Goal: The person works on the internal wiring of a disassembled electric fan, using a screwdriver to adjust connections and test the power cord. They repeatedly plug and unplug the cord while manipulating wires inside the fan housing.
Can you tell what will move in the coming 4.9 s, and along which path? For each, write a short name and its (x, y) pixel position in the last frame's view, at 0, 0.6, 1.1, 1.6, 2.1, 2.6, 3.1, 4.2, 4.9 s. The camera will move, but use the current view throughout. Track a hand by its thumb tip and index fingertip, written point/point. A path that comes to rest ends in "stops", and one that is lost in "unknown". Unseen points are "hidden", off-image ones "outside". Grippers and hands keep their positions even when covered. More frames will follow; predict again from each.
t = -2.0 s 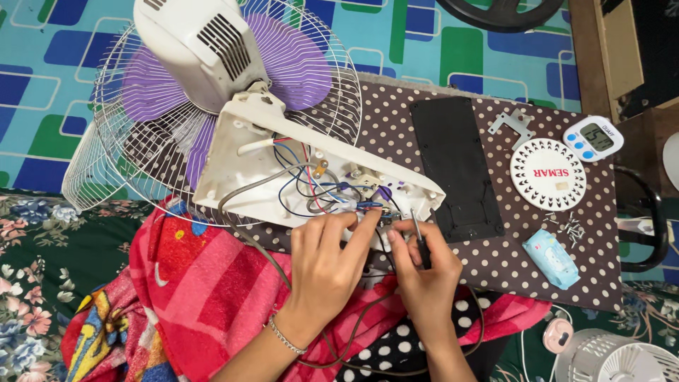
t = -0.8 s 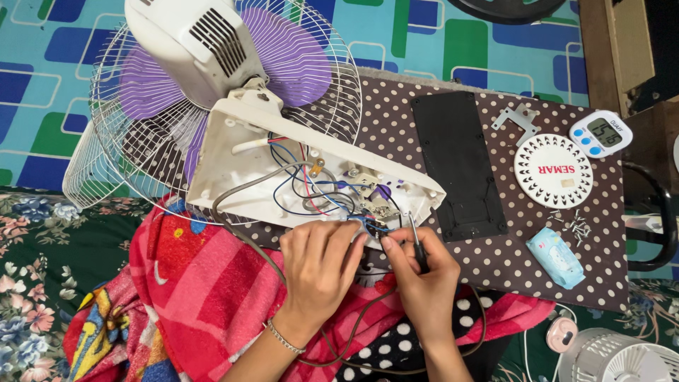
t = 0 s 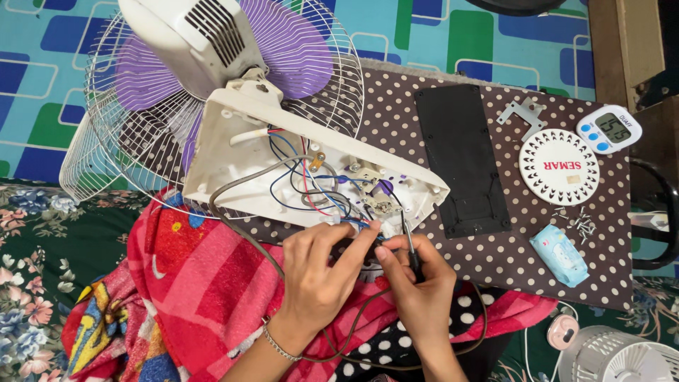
black-handled screwdriver: (413, 253) (421, 232) (412, 222) (408, 224) (409, 227) (409, 279) (420, 281) (433, 286) (437, 294)
round fan switch with colored wires: (373, 238) (367, 244) (363, 239) (357, 240) stops
thin black wire: (382, 237) (382, 237) (381, 216) (381, 215) (384, 216) (387, 247) (388, 249) (397, 251) (400, 251)
left hand: (362, 251)/(370, 225) (350, 252)/(359, 224) (347, 254)/(357, 226) (344, 255)/(355, 226) (343, 253)/(354, 226) (345, 254)/(352, 228) (340, 251)/(352, 223) (343, 247)/(354, 230) (344, 246)/(351, 228)
right hand: (379, 252)/(384, 247) (394, 220)/(401, 213) (386, 207)/(393, 209) (382, 206)/(389, 205) (389, 208)/(395, 205) (382, 262)/(402, 268) (393, 266)/(406, 277) (404, 274)/(423, 292) (410, 273)/(427, 296)

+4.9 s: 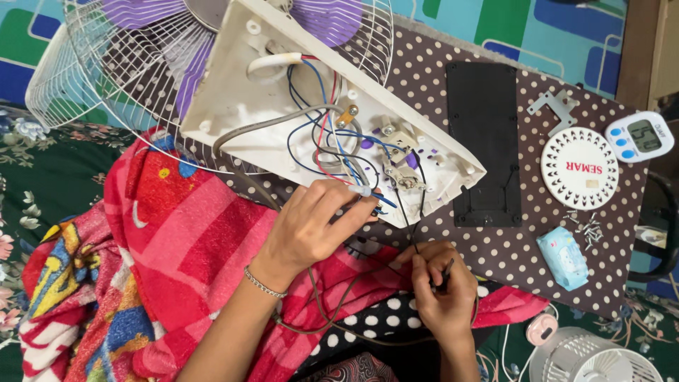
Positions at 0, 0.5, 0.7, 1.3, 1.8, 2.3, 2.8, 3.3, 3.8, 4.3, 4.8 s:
black-handled screwdriver: (445, 276) (417, 274) (429, 271) (475, 264) (430, 268) (452, 273) (449, 270) (428, 266) (462, 282) (441, 261) (459, 252)
thin black wire: (408, 228) (388, 232) (399, 225) (435, 222) (404, 226) (420, 230) (413, 227) (398, 225) (419, 232) (411, 224) (413, 242)
left hand: (358, 215)/(371, 197) (361, 216)/(371, 195) (361, 215)/(370, 195) (366, 214)/(367, 196) (368, 213)/(368, 193) (361, 214)/(362, 193) (364, 215)/(365, 193) (364, 215)/(364, 192) (358, 217)/(358, 197) (363, 219)/(367, 193) (377, 228)/(380, 196)
right hand: (418, 252)/(435, 278) (387, 256)/(405, 276) (401, 250)/(417, 270) (447, 241)/(462, 261) (404, 247)/(418, 264) (428, 252)/(444, 276) (423, 248)/(439, 267) (401, 247)/(416, 264) (429, 256)/(448, 283) (413, 238)/(428, 255) (431, 229)/(442, 235)

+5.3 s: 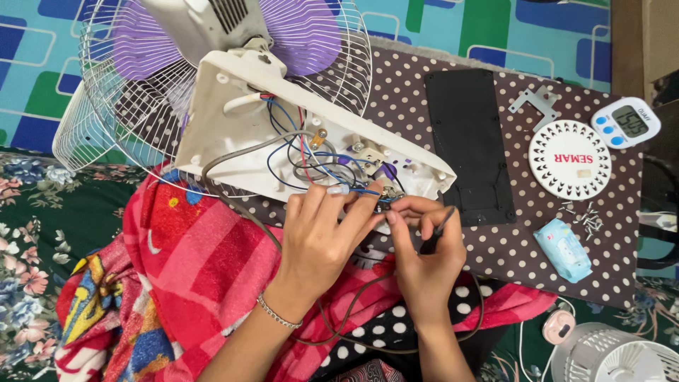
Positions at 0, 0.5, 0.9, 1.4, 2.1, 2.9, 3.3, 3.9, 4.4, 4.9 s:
black-handled screwdriver: (437, 231) (444, 215) (444, 217) (450, 212) (448, 207) (451, 207) (450, 209) (450, 204) (456, 208) (455, 208)
round fan switch with colored wires: (386, 202) (388, 197) (386, 200) (387, 195) (390, 188) (394, 190) (393, 191) (396, 184) stops
left hand: (379, 216)/(378, 182) (382, 210)/(380, 187) (373, 214)/(376, 181) (362, 213)/(369, 190) (368, 207)/(380, 186) (371, 210)/(388, 180) (379, 206)/(387, 180) (381, 200)/(390, 172) stops
right hand: (393, 213)/(418, 229) (395, 205)/(423, 216) (397, 207)/(423, 214) (401, 201)/(425, 210) (401, 192)/(428, 207) (402, 195)/(433, 209) (402, 196)/(431, 209) (402, 189)/(430, 204) (407, 193)/(435, 206) (406, 189)/(432, 198)

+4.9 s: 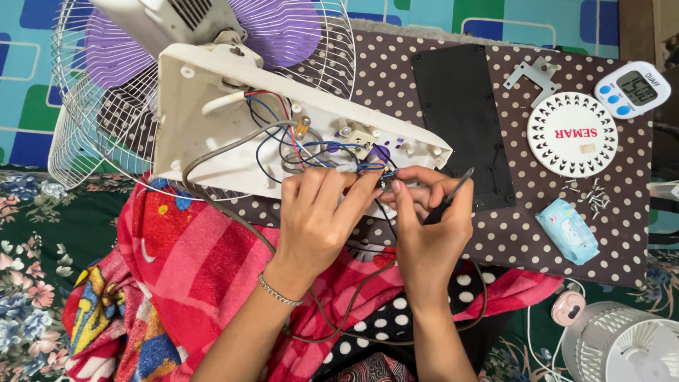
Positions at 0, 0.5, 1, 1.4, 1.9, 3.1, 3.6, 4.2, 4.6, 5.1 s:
black-handled screwdriver: (449, 198) (442, 214) (443, 230) (440, 229) (432, 231) (432, 272) (445, 234) (456, 214) (445, 265) (436, 297)
round fan switch with colored wires: (386, 178) (383, 192) (385, 202) (383, 208) (384, 196) (371, 226) (385, 206) (387, 191) (383, 217) (375, 234)
left hand: (374, 194)/(376, 168) (357, 204)/(371, 184) (361, 213)/(376, 194) (361, 214)/(366, 202) (372, 205)/(377, 182) (358, 229)/(364, 224) (370, 220)/(379, 197) (370, 205)/(367, 190) (366, 214)/(363, 206) (356, 232)/(359, 229)
right hand: (397, 182)/(424, 189) (394, 195)/(424, 213) (398, 208)/(429, 219) (398, 208)/(428, 219) (389, 209)/(419, 220) (379, 239)/(421, 254) (398, 212)/(434, 225) (403, 199)/(439, 209) (404, 221)/(441, 246) (385, 240)/(435, 265)

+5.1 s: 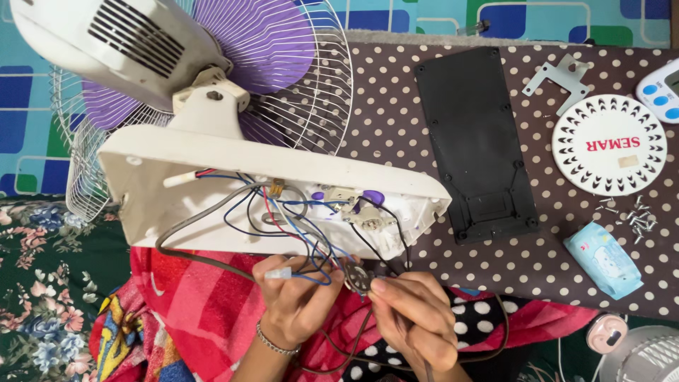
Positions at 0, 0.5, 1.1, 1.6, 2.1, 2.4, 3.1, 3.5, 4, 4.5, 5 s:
black-handled screwdriver: (422, 359) (426, 357) (436, 320) (448, 265) (455, 244) (452, 242) (454, 226) (453, 222) (450, 210) (448, 220) (441, 214)
round fan switch with colored wires: (358, 278) (356, 278) (364, 259) (380, 229) (377, 221) (379, 217) (378, 215) (383, 211) (392, 212) stops
left hand: (340, 271)/(339, 274) (335, 268)/(334, 277) (348, 256)/(344, 260) (351, 244)/(363, 228) (346, 242)/(360, 214) (351, 242)/(362, 213) (364, 232)/(366, 206) (362, 232)/(367, 203) (364, 245)/(381, 206) (367, 234)/(383, 200) (364, 234)/(382, 201)
right hand: (369, 284)/(421, 321) (366, 289)/(421, 318) (379, 271)/(425, 298) (394, 237)/(434, 254) (394, 228)/(437, 238) (394, 221)/(431, 233) (395, 214)/(433, 225) (393, 213)/(430, 224) (398, 207)/(428, 216) (404, 209)/(430, 219) (397, 208)/(430, 217)

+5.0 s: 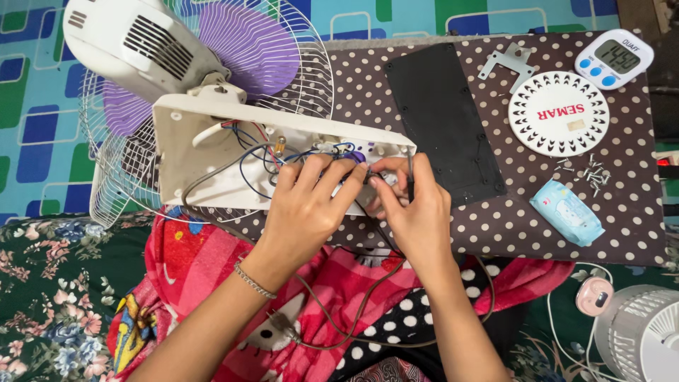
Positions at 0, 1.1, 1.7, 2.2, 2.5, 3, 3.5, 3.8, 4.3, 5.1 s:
black-handled screwdriver: (411, 178) (409, 166) (401, 185) (403, 185) (404, 184) (404, 183) (409, 184) (413, 183) (441, 200) (650, 183)
round fan switch with colored wires: (368, 175) (367, 176) (345, 192) (351, 191) (351, 188) (349, 190) (352, 190) (352, 189) (355, 188) (363, 192)
left hand: (347, 195)/(359, 164) (342, 197)/(356, 160) (328, 211)/(325, 189) (332, 211)/(336, 181) (331, 209)/(339, 178) (354, 228)/(336, 209) (343, 201)/(334, 190) (350, 195)/(339, 188) (351, 195)/(335, 193) (362, 202)/(345, 198)
right hand: (375, 177)/(402, 181) (375, 176)/(399, 177) (363, 194)/(393, 196) (363, 193)/(391, 195) (364, 190)/(388, 189) (366, 191)/(393, 193) (368, 190)/(397, 194) (369, 192)/(401, 193) (392, 198)/(421, 207) (627, 184)/(635, 179)

